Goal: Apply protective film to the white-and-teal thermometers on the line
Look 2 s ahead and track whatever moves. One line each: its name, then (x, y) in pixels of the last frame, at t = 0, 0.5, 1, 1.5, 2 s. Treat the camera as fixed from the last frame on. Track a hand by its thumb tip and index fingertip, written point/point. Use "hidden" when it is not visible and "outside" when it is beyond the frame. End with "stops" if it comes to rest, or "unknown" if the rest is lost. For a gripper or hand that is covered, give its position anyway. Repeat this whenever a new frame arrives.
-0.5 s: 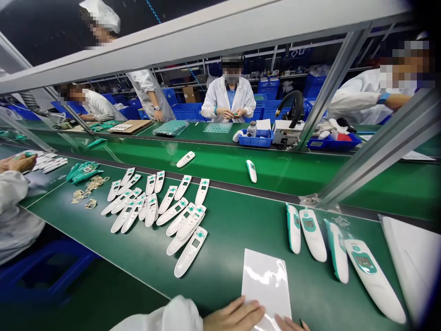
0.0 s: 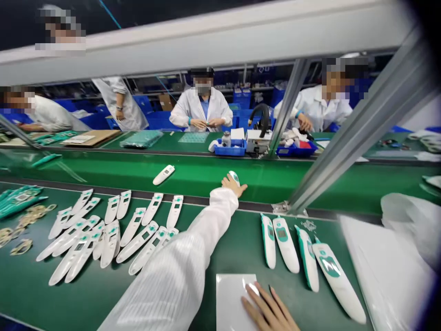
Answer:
white-and-teal thermometer: (234, 179) (224, 213) (218, 231) stops
left hand: (244, 184)/(237, 177) (227, 219)/(221, 209) (237, 273)/(236, 252) (257, 324)/(257, 284) (258, 323)/(256, 284)
right hand: outside/(237, 298) (254, 330)/(251, 296) (257, 301)/(260, 295) (266, 302)/(262, 302) (264, 299)/(262, 302)

